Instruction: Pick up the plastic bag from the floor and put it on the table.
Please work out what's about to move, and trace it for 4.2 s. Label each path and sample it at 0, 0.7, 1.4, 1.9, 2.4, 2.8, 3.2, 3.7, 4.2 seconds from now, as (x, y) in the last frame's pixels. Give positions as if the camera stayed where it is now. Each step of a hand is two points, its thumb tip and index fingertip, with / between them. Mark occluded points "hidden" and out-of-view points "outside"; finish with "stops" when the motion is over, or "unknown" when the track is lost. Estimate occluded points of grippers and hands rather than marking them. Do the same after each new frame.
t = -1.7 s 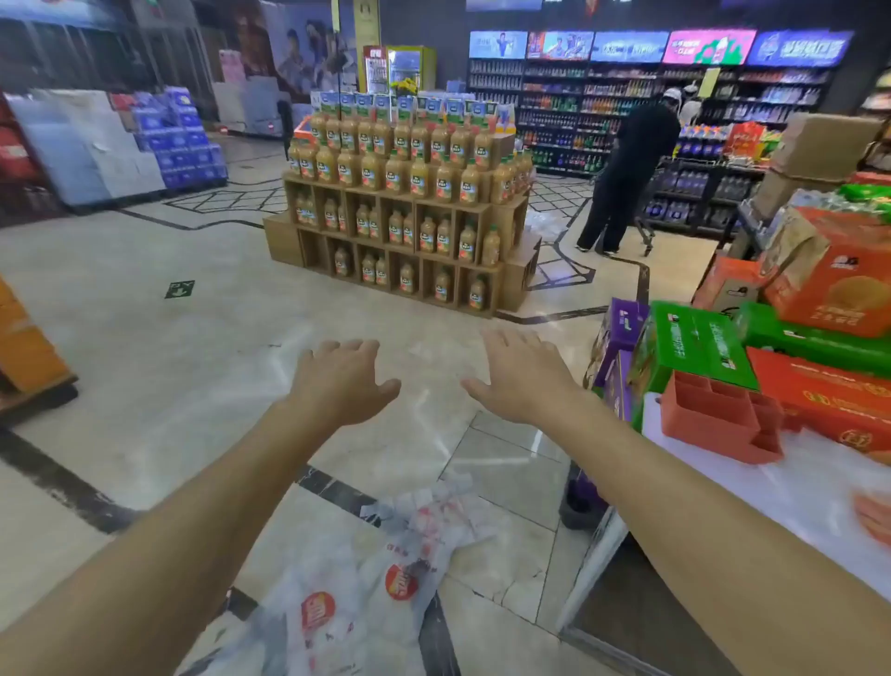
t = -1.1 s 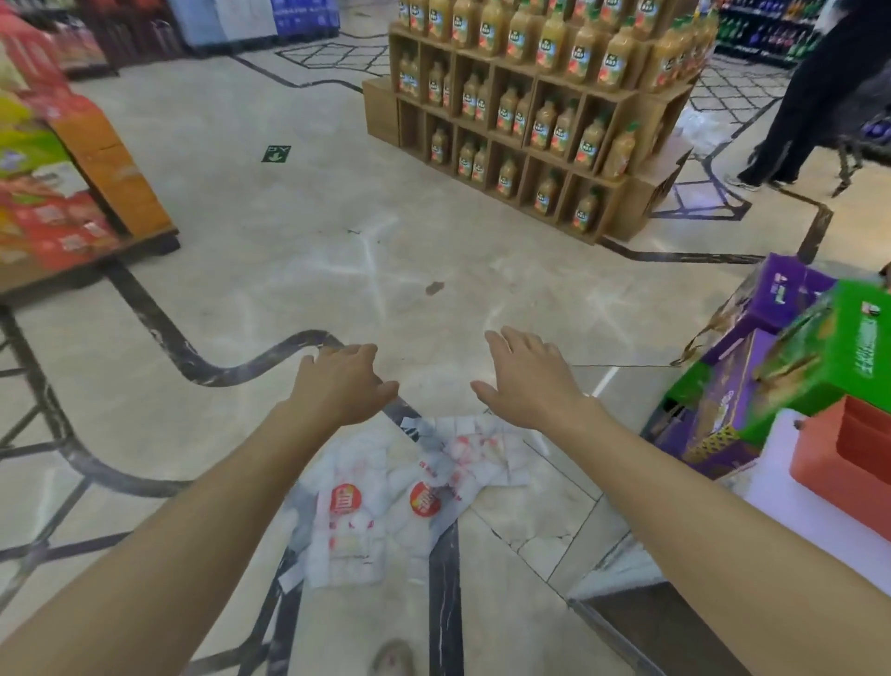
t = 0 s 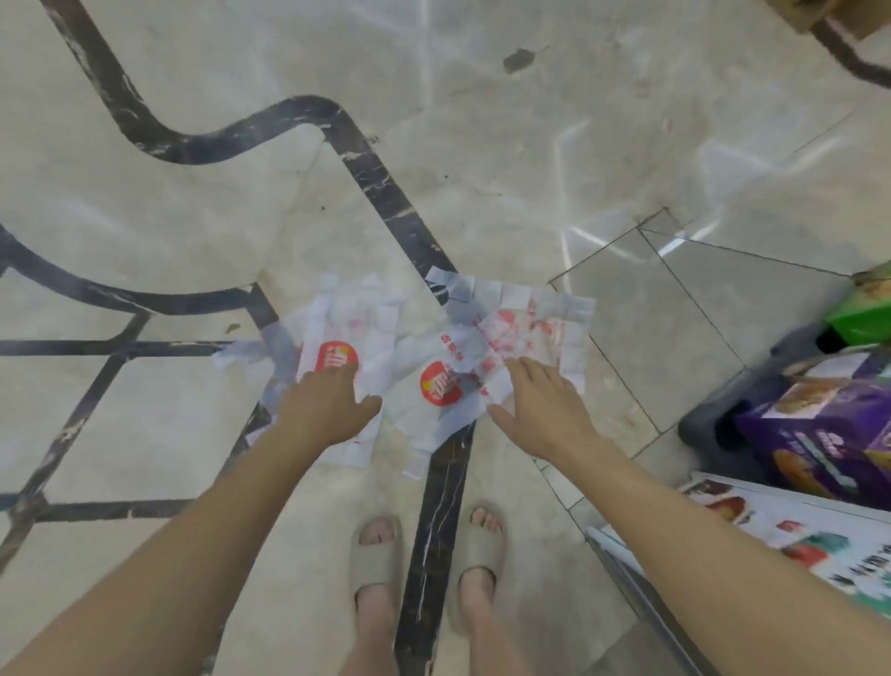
white plastic bag with red logo: (338, 365) (338, 365) (338, 377) (342, 381) (352, 386) (365, 392) (364, 380) (488, 404) hidden
white plastic bag with red logo: (452, 379) (452, 379) (456, 379) (459, 381) (465, 385) (483, 398) (544, 402) hidden hidden
left hand: (377, 394)/(349, 368) (383, 414)/(362, 395) (326, 383)/(290, 386) (322, 384)/(314, 388) (321, 385)/(318, 384) (352, 374)/(351, 375) (341, 344)/(344, 351) (493, 226)/(494, 251) unknown
right hand: (491, 399)/(510, 357) (461, 411)/(487, 397) (474, 399)/(478, 401) (480, 405)/(481, 400) (486, 411)/(486, 403) (506, 406)/(505, 397) (564, 406)/(561, 397) outside unknown

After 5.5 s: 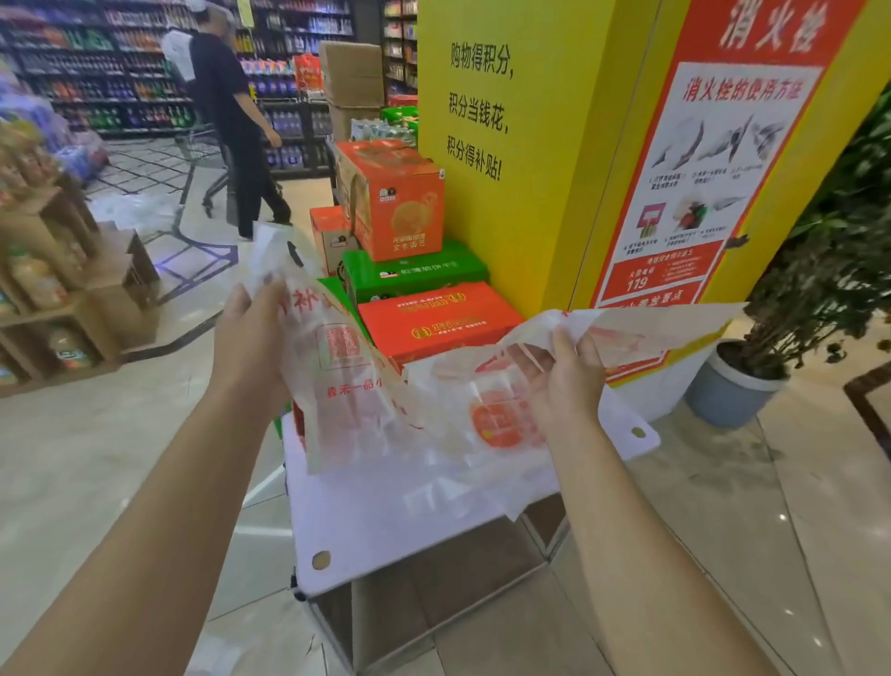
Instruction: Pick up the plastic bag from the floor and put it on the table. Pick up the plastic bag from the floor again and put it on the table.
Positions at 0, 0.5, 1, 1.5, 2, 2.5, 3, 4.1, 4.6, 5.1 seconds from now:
white plastic bag with red logo: (341, 365) (360, 360) (382, 402) (449, 409) (487, 411) (504, 436) (511, 435) (515, 426) (496, 413) (496, 413)
white plastic bag with red logo: (557, 348) (580, 329) (607, 351) (607, 351) (607, 351) (607, 351) (607, 351) (607, 351) hidden hidden
left hand: (281, 280)/(290, 283) (337, 295)/(333, 288) (364, 336)/(357, 336) (423, 347)/(419, 338) (448, 431)/(446, 425) (477, 477)/(471, 464) (501, 469)/(486, 467) (472, 469)/(482, 475) (433, 460)/(425, 470) (180, 578)/(148, 573)
right hand: (553, 331)/(549, 328) (550, 371)/(550, 375) (531, 451)/(526, 463) (574, 377)/(519, 392) (565, 397)/(557, 373) (584, 399)/(578, 405) (594, 434)/(590, 448) (611, 442)/(627, 436) (518, 426)/(522, 407) (294, 515)/(313, 475)

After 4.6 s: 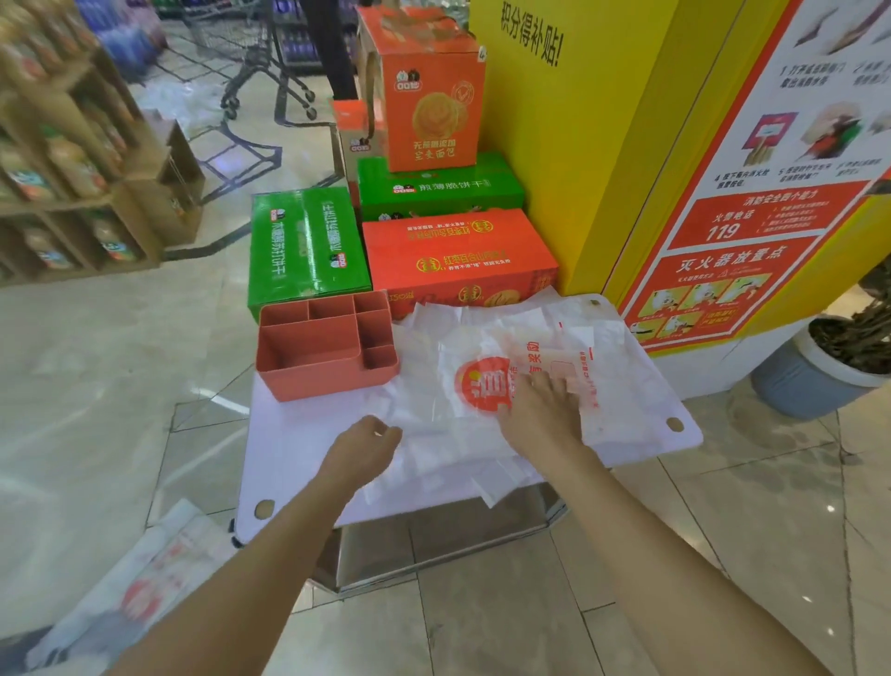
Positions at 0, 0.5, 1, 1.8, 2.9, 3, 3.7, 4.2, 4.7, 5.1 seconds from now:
translucent plastic bag with red logo: (146, 585) (146, 585) (146, 585) (146, 585) (146, 585) (146, 585) outside outside outside outside
creased plastic bag with red logo: hidden (167, 582) (167, 582) (167, 582) (167, 582) (167, 582) (160, 586) (75, 631) outside outside
left hand: (394, 428)/(386, 436) (15, 544)/outside outside outside outside outside outside outside outside outside
right hand: (507, 403)/(520, 379) (167, 489)/(213, 436) outside outside outside/(111, 650) outside/(116, 651) (118, 646)/(128, 649) (15, 639)/(18, 641) outside outside

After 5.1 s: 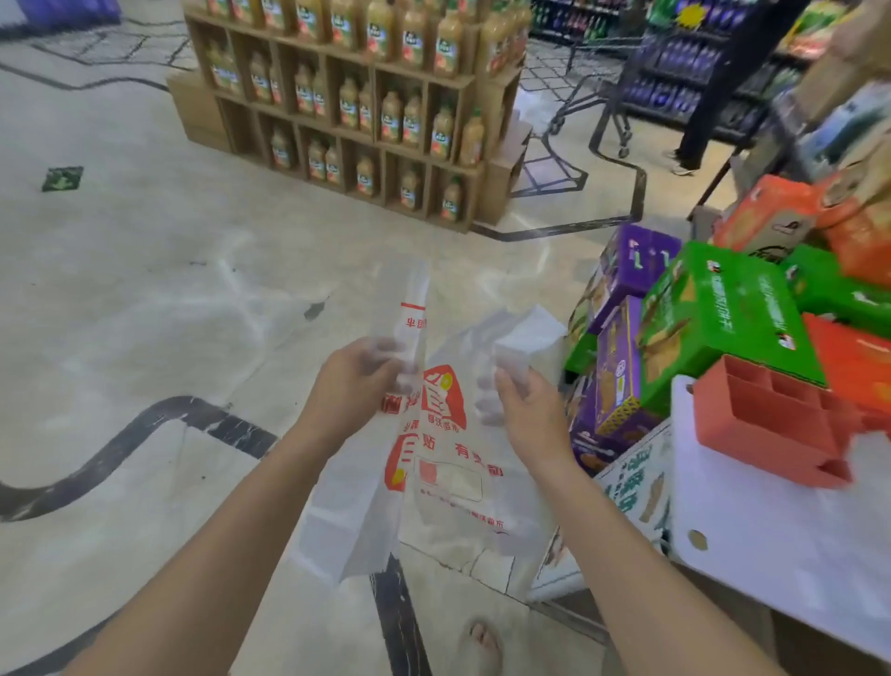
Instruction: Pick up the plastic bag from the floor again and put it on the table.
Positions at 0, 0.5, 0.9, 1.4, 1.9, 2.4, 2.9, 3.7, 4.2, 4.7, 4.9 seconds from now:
translucent plastic bag with red logo: (379, 432) (699, 480) outside outside outside outside outside outside outside outside outside
creased plastic bag with red logo: (471, 439) (735, 517) outside outside outside outside outside outside outside stops
left hand: (403, 361)/(408, 350) (737, 363)/(734, 353) outside outside outside outside outside outside outside outside outside
right hand: (504, 370)/(496, 354) (840, 420)/(817, 399) outside outside outside outside outside outside outside outside outside

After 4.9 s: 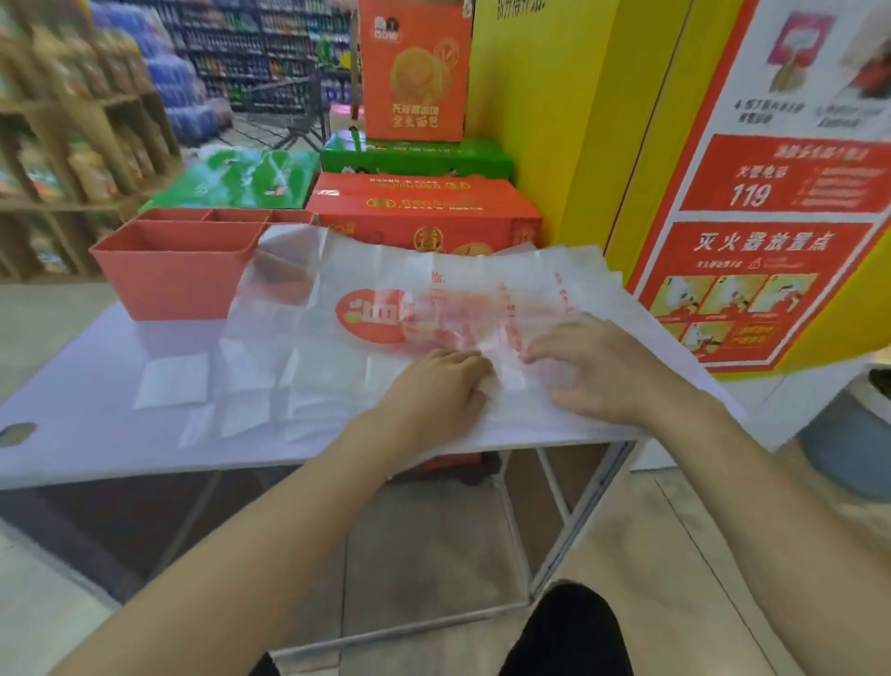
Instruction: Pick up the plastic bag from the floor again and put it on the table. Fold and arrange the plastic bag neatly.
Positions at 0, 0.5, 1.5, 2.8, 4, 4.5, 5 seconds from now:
left hand: (471, 385)/(488, 376) (360, 375)/(383, 358) (248, 326)/(248, 335) (193, 344)/(184, 327) (368, 364)/(363, 329) (380, 344)/(392, 335) (339, 317)/(346, 334)
right hand: (558, 392)/(527, 368) (556, 382)/(527, 372) (561, 328)/(566, 331) (570, 343)/(569, 317) (484, 361)/(486, 327) (485, 352)/(467, 323) (511, 333)/(507, 345)

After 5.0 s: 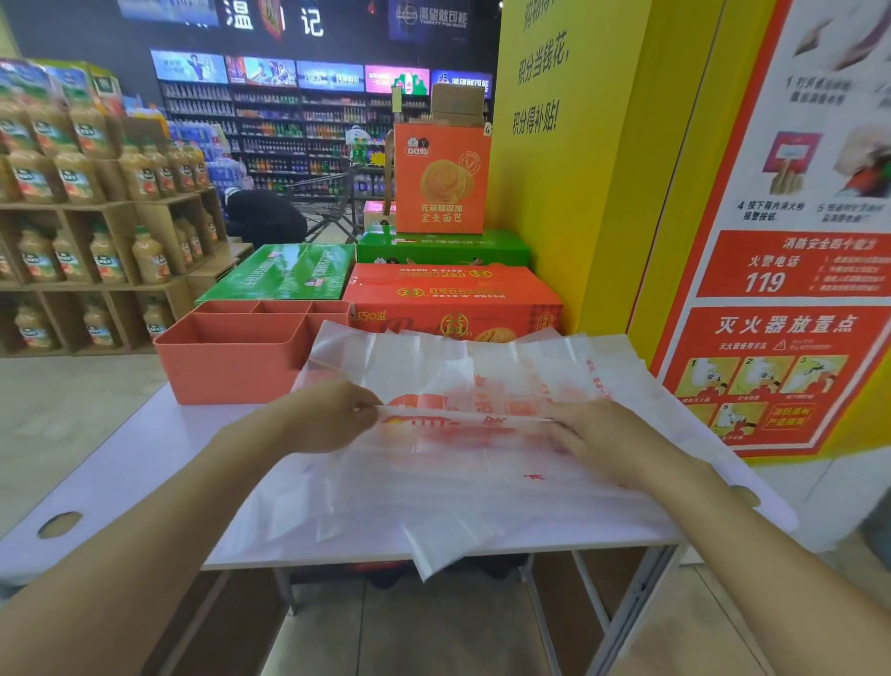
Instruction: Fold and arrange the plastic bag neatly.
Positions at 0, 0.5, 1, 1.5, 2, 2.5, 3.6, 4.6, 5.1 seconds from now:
translucent plastic bag with red logo: (462, 407) (468, 412) (465, 424) (458, 428) (465, 435) (465, 427) (466, 403) (459, 425) (457, 423)
left hand: (373, 407)/(378, 423) (379, 399)/(349, 410) (362, 426)/(349, 413) (447, 441)/(444, 410) (401, 442)/(386, 408) (422, 449)/(421, 425) (412, 388)/(371, 400) (439, 435)/(441, 402) (389, 435)/(379, 406)
right hand: (540, 425)/(536, 435) (541, 407)/(574, 409) (549, 429)/(573, 399) (458, 442)/(455, 409) (537, 440)/(536, 406) (508, 451)/(497, 409) (532, 396)/(568, 409) (482, 432)/(477, 403) (537, 426)/(534, 396)

